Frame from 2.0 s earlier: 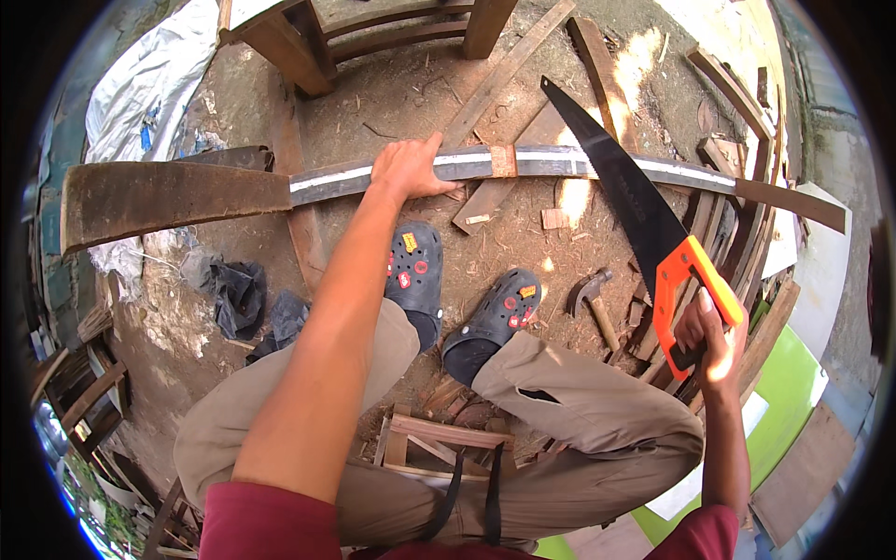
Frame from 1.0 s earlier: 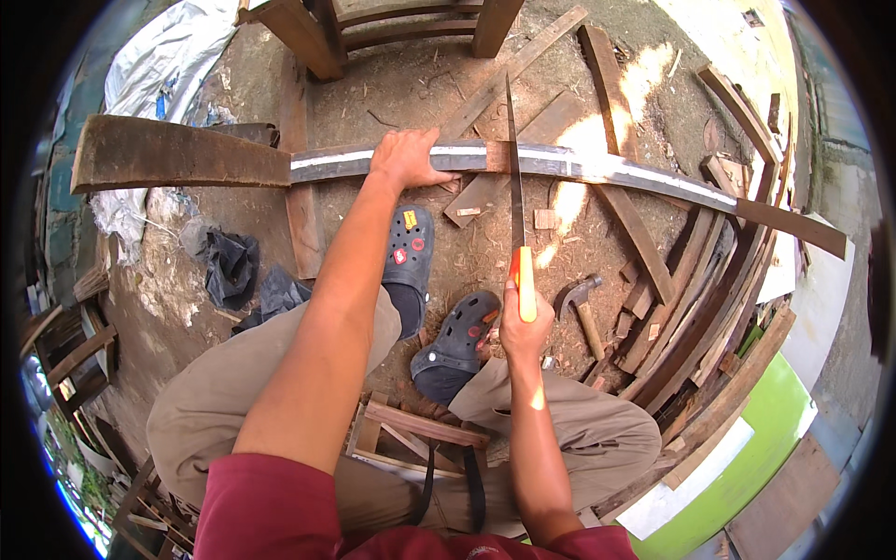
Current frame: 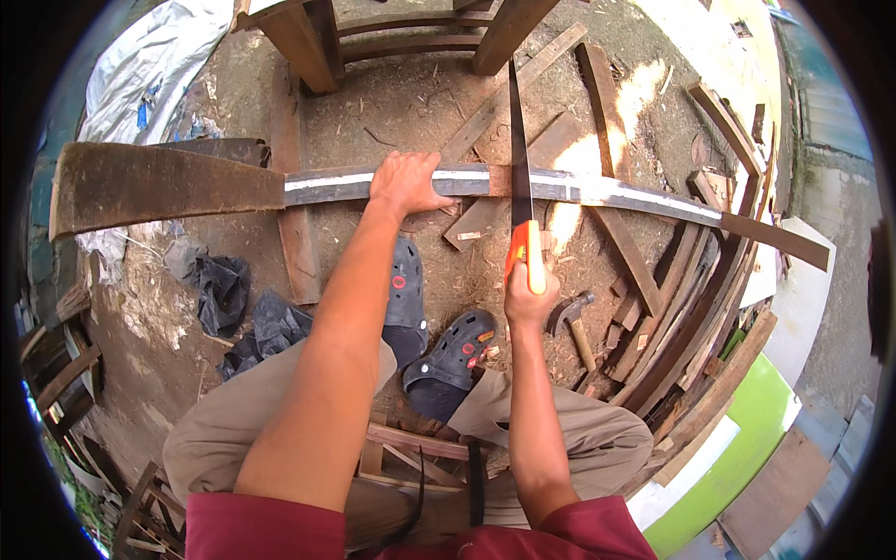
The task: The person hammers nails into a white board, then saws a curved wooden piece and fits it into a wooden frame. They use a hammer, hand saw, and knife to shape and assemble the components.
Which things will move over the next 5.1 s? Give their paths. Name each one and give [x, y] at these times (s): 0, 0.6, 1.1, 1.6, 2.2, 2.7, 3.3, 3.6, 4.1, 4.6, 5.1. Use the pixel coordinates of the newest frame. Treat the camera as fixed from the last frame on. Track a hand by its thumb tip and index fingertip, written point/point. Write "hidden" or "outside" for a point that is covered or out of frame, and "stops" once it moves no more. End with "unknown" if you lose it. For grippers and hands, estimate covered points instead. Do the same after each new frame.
hand saw with orange handle: [522, 189] [515, 279] [517, 275] [519, 254] [522, 176] [522, 195] [519, 281] [516, 244] [513, 281] [516, 271] [524, 246]
right hand: [520, 274]/[515, 288] [509, 347]/[504, 350] [515, 343]/[509, 351] [515, 334]/[509, 336] [519, 254]/[514, 274] [515, 277]/[513, 291] [517, 353]/[509, 362] [512, 323]/[508, 331] [511, 351]/[507, 352] [516, 336]/[510, 345] [521, 324]/[515, 335]

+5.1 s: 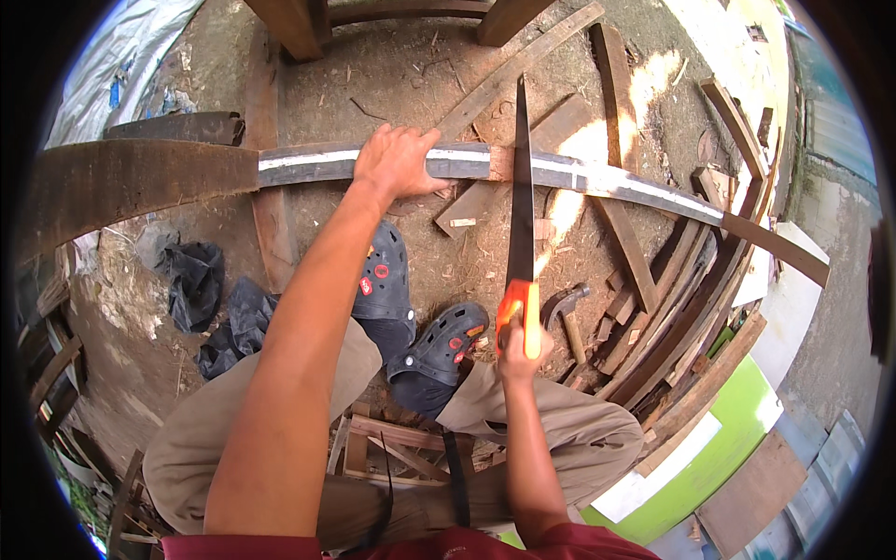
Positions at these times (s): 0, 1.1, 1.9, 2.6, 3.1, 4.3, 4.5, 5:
hand saw with orange handle: [522, 235] [513, 235] [496, 238] [504, 233] [511, 183] [499, 182] [486, 262] [495, 268]
right hand: [514, 319]/[507, 331] [502, 314]/[497, 322] [489, 329]/[481, 332] [507, 322]/[502, 338] [511, 283]/[507, 302] [488, 284]/[483, 304] [491, 350]/[485, 366] [496, 360]/[491, 370]

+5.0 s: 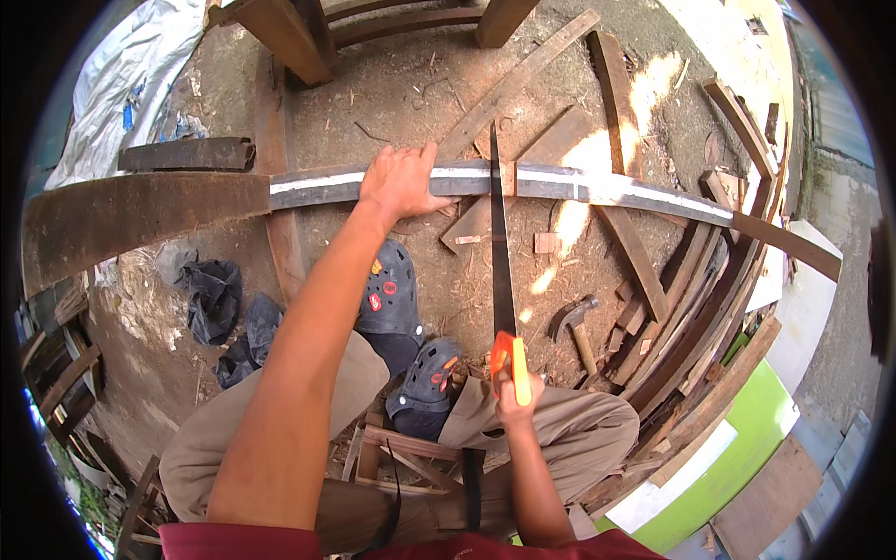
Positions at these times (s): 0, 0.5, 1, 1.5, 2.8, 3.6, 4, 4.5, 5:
hand saw with orange handle: [503, 283] [507, 234] [509, 179] [503, 211] [500, 237] [498, 188] [499, 198] [497, 268] [500, 292]
right hand: [504, 373]/[500, 383] [507, 321]/[504, 337] [501, 263]/[499, 282] [496, 299]/[497, 314] [504, 321]/[499, 331] [484, 273]/[485, 288] [486, 285]/[488, 300] [492, 356]/[490, 361] [498, 365]/[492, 351]

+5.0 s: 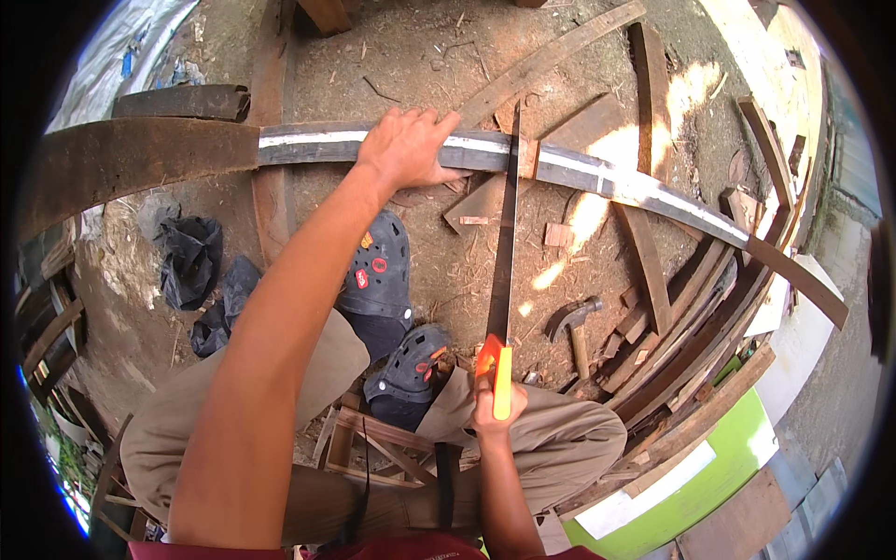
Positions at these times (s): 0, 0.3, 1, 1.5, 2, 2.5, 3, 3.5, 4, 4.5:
hand saw with orange handle: [503, 283] [511, 217] [522, 172] [526, 165] [542, 155] [540, 222] [534, 239] [532, 280] [538, 234] [618, 300]
right hand: [489, 362]/[484, 345] [495, 311]/[490, 327] [491, 271]/[488, 278] [497, 253]/[495, 266] [522, 252]/[513, 276] [520, 318]/[511, 329] [508, 335]/[504, 342] [518, 372]/[507, 374] [515, 331]/[508, 334] [561, 370]/[561, 366]

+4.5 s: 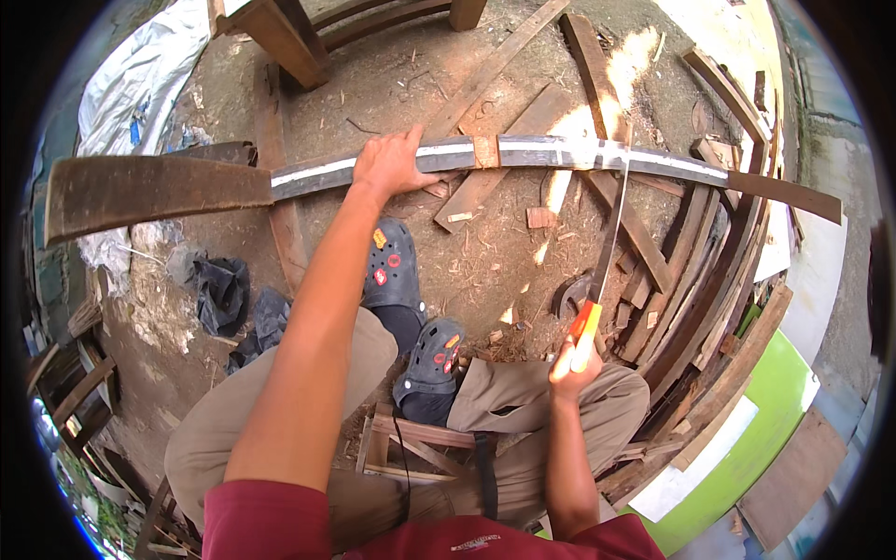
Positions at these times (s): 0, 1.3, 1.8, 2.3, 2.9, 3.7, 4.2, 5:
hand saw with orange handle: [605, 259] [577, 238] [576, 214] [620, 227] [665, 225] [637, 237] stops
long notched wooden frame with white stripe: [483, 151] [484, 136] [481, 134] [482, 132] [482, 146] [480, 156] [462, 140] [501, 148]
left hand: [439, 181]/[414, 136] [423, 160]/[413, 133] [428, 160]/[414, 143] [428, 159]/[417, 140] [424, 170]/[409, 133] [441, 192]/[414, 142] [417, 171]/[402, 126] [410, 181]/[399, 137]
right hand: [569, 337]/[569, 333] [542, 298]/[545, 298] [525, 284]/[535, 284] [571, 299]/[568, 303] [623, 283]/[631, 289] [538, 167]/[561, 115] [529, 156]/[543, 124] [665, 251]/[696, 248]

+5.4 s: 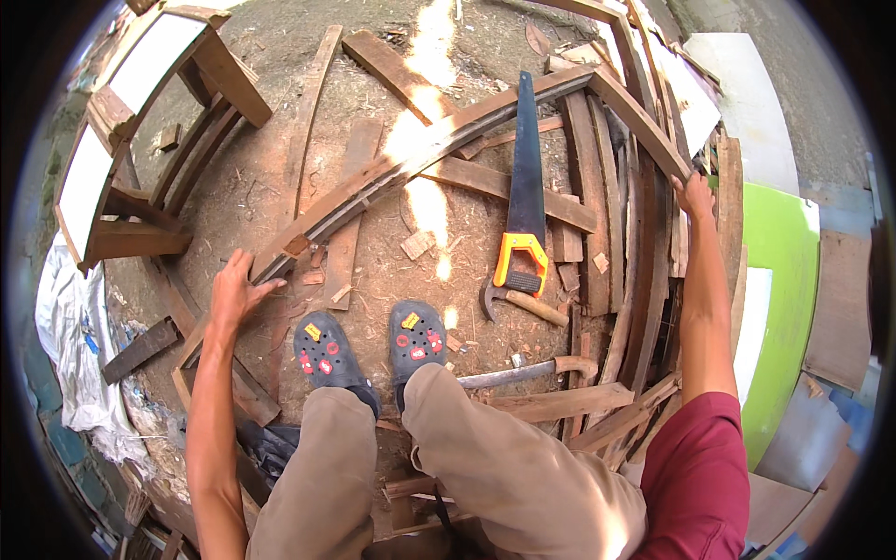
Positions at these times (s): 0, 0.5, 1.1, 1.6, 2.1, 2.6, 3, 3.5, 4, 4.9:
long notched wooden frame with white stripe: [343, 203] [319, 176] [327, 199] [311, 230] [312, 253] [300, 234] stops
long knife with wooden handle: [532, 371] [532, 371] [532, 371] [532, 371] [532, 371] [532, 371] [532, 371] [532, 375] [502, 524] [185, 429]
left hand: [281, 284]/[254, 263] [220, 270]/[199, 244] [226, 277]/[206, 256] [238, 298]/[216, 285] [241, 325]/[220, 307] [319, 308]/[305, 270] [365, 333]/[365, 303] [347, 362]/[344, 333] [172, 485]/[142, 437] [261, 446]/[253, 438]
right hand: [674, 179]/[695, 174] [651, 221]/[668, 225] [636, 255]/[649, 251] [490, 281]/[493, 266] [449, 291]/[450, 282] [466, 315]/[479, 321] [530, 354]/[534, 336] [583, 374]/[581, 345] [595, 395]/[593, 357] [185, 333]/[169, 303]

